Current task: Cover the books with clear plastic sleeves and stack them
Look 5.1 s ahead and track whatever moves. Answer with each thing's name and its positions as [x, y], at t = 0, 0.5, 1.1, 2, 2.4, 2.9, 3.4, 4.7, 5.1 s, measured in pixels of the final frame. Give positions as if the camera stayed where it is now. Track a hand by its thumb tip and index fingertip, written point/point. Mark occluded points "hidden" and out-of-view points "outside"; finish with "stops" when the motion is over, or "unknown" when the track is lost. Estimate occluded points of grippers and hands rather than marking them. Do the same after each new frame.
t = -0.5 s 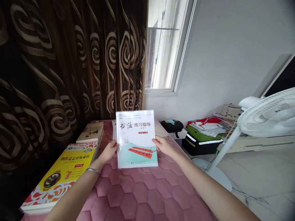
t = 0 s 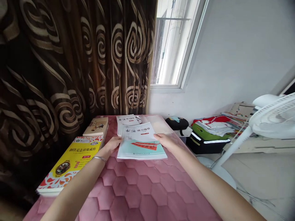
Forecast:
white and teal calligraphy workbook: [140, 141] [99, 152] [71, 163] [67, 167] [71, 165] [69, 164] [69, 159] [86, 150] [86, 150]
left hand: [128, 138]/[126, 141] [86, 149]/[84, 152] [58, 159]/[60, 156] unknown

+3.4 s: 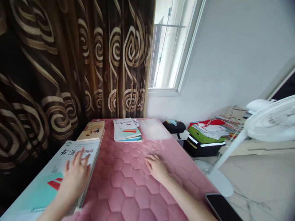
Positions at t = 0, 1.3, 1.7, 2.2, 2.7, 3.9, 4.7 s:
white and teal calligraphy workbook: [58, 173] [70, 168] stops
clear plastic book sleeve: [154, 129] [154, 128] [153, 126] [147, 169] [147, 180] [142, 180] [144, 180]
left hand: [87, 166]/[91, 157] [129, 169]/[130, 160] [130, 168]/[131, 160] [127, 164]/[127, 157] [128, 168]/[128, 158] [116, 164]/[113, 160] [105, 162]/[108, 154]
right hand: [148, 162]/[143, 160] [153, 138]/[152, 135] [163, 129]/[161, 128] [141, 192]/[137, 189] [162, 163]/[165, 164] [159, 170]/[160, 164] [173, 161]/[175, 160]

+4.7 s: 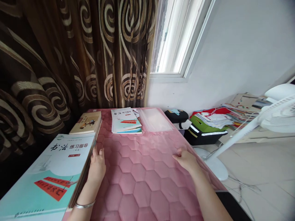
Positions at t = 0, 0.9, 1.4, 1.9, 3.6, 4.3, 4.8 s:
white and teal calligraphy workbook: [125, 120] [125, 120] [124, 122] [123, 126] [166, 169] stops
clear plastic book sleeve: [142, 175] [140, 169] [136, 169] stops
left hand: [101, 158]/[103, 149] [129, 171]/[129, 157] [131, 171]/[130, 157] [130, 171]/[130, 157] [128, 170]/[128, 157] [147, 186]/[146, 168] unknown
right hand: [175, 155]/[176, 153] [141, 133]/[140, 133] unknown

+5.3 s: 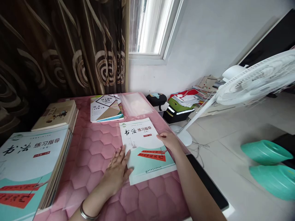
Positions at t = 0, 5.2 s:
white and teal calligraphy workbook: [146, 148] [125, 170]
left hand: [131, 168]/[130, 151] [123, 207]/[125, 175]
right hand: [158, 136]/[159, 140] [142, 195]/[135, 187]

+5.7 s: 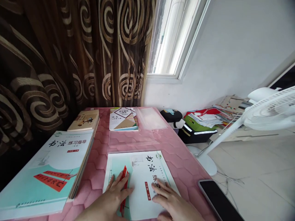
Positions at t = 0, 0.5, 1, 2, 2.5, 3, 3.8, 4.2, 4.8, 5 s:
white and teal calligraphy workbook: [138, 181] [138, 181] [138, 179] [139, 181] [140, 181] [140, 182] [140, 178] [140, 175] stops
clear plastic book sleeve: [136, 148] [136, 148] [136, 148] [136, 148] [136, 148] [136, 148] [136, 148] [136, 143] [134, 138] [132, 139]
left hand: outside/[135, 189] [126, 210]/[130, 192] [117, 179]/[117, 183] outside/[124, 214] outside/[124, 206] [125, 190]/[122, 197] [116, 157]/[112, 154] [113, 139]/[108, 141] [116, 139]/[114, 131] [112, 147]/[110, 140]
right hand: [162, 216]/[151, 205] [159, 213]/[150, 204] [154, 183]/[156, 193] outside/[153, 213] [152, 213]/[154, 208] [151, 189]/[153, 193] [115, 169]/[114, 155] [118, 166]/[116, 154] [120, 166]/[115, 156] [118, 168]/[115, 157]

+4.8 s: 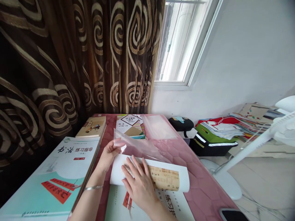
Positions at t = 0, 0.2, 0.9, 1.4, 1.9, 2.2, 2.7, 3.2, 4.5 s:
white and teal calligraphy workbook: [148, 190] [148, 192] [147, 192] [146, 191] [146, 192] [147, 193] [148, 194] [148, 197] [145, 194]
clear plastic book sleeve: [142, 150] [140, 150] [136, 150] [136, 150] [137, 150] [138, 151] [140, 151] [142, 156] [140, 155]
left hand: [123, 149]/[120, 140] [118, 156]/[116, 148] [120, 160]/[117, 145] [119, 161]/[119, 155] [120, 159]/[118, 147] [120, 157]/[118, 149] [121, 159]/[118, 150] [121, 159]/[119, 155] [118, 161]/[116, 156]
right hand: [126, 179]/[121, 167] [124, 181]/[120, 169] [123, 179]/[120, 167] [121, 179]/[118, 167] [120, 182]/[118, 167] [120, 182]/[119, 166] [119, 184]/[119, 168] [118, 188]/[119, 172] [166, 165]/[168, 162]

